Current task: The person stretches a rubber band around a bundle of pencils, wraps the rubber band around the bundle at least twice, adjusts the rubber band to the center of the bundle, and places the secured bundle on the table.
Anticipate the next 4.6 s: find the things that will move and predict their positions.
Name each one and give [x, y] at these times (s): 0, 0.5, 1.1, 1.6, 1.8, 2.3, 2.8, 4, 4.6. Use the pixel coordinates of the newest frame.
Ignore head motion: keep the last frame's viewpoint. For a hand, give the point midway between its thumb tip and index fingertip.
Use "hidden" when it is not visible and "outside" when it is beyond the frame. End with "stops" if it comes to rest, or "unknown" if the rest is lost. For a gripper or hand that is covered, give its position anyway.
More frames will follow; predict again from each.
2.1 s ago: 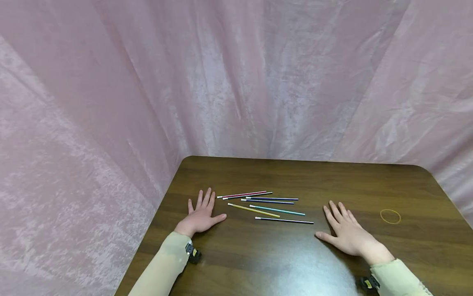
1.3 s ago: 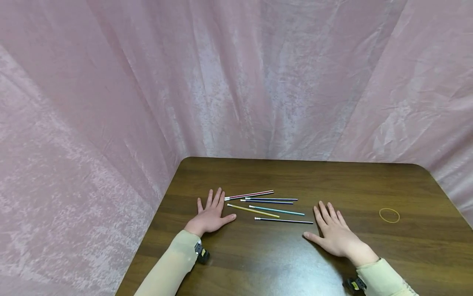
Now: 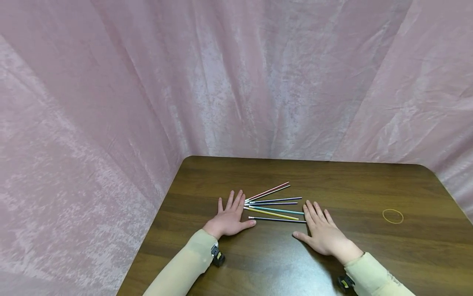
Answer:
right hand: [296, 218] [294, 208] [298, 199] [292, 193] [290, 192] [287, 193] [287, 192] [284, 200] [285, 200]

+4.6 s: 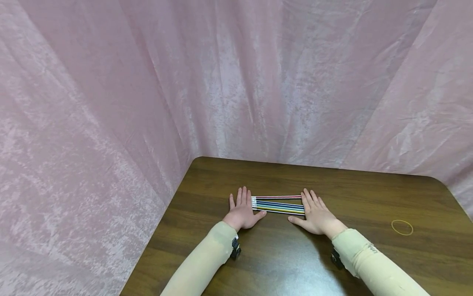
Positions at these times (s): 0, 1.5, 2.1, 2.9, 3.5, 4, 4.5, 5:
left hand: [255, 200] [271, 203] [270, 205] [270, 208] [270, 209] [270, 209] [270, 210] [273, 202]
right hand: [293, 204] [279, 203] [281, 206] [281, 209] [282, 209] [282, 210] [281, 209] [282, 204]

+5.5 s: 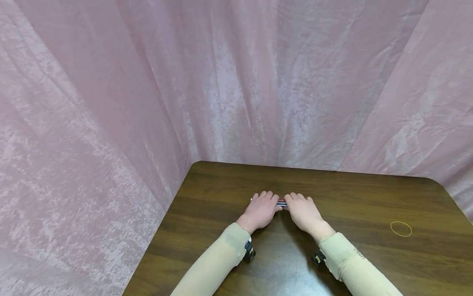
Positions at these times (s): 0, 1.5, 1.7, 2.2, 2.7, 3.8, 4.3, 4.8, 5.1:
right hand: [285, 205] [300, 200] [298, 201] [294, 206] [295, 203] [296, 206] [295, 207] [295, 207] [299, 206]

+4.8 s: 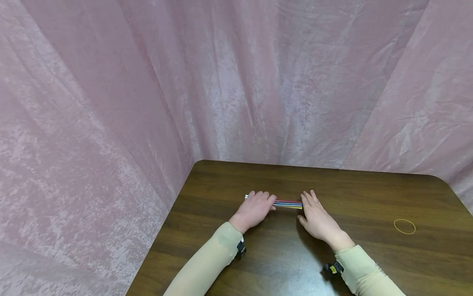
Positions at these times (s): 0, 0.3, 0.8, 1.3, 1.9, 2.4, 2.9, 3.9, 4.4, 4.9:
yellow rubber band: [405, 226] [405, 226] [405, 226] [405, 226] [405, 226] [405, 226] [401, 226] [393, 218] [352, 206] [319, 195]
right hand: [298, 205] [302, 204] [316, 204] [346, 208] [389, 224] [398, 230] [400, 233] [389, 219] [350, 206] [321, 194]

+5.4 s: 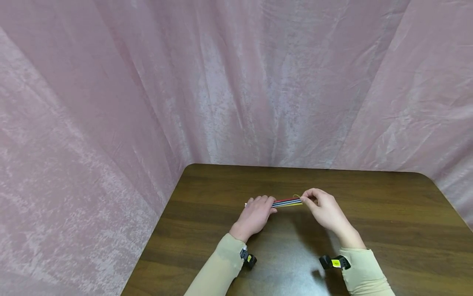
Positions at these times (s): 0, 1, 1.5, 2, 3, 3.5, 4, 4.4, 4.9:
bundle of colored pencils: [274, 204] [273, 197] [273, 198] [265, 195] [260, 184] [270, 198] [271, 205] [271, 202] [269, 199]
yellow rubber band: [299, 199] [287, 196] [279, 205] [274, 207] [271, 199] [280, 200] [285, 207] [282, 205] [280, 202]
left hand: [272, 206] [272, 200] [271, 200] [263, 198] [258, 187] [268, 199] [268, 205] [268, 203] [266, 200]
right hand: [299, 198] [285, 203] [275, 216] [277, 232] [278, 198] [288, 191] [275, 206] [277, 205] [273, 206]

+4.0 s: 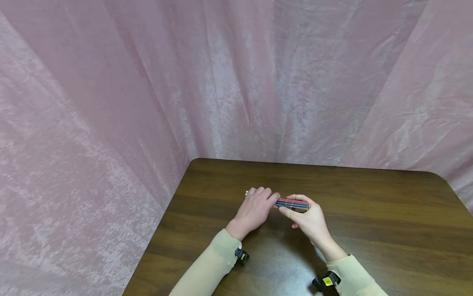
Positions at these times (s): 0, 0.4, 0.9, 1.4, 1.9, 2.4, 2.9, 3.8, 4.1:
bundle of colored pencils: [277, 201] [277, 198] [275, 196] [273, 197] [272, 200] [269, 195] [271, 197] [270, 192] [277, 199]
yellow rubber band: [291, 205] [288, 202] [286, 199] [284, 201] [282, 206] [278, 204] [281, 206] [278, 198] [287, 198]
right hand: [281, 203] [283, 202] [279, 203] [278, 211] [279, 228] [278, 230] [277, 229] [284, 199] [298, 198]

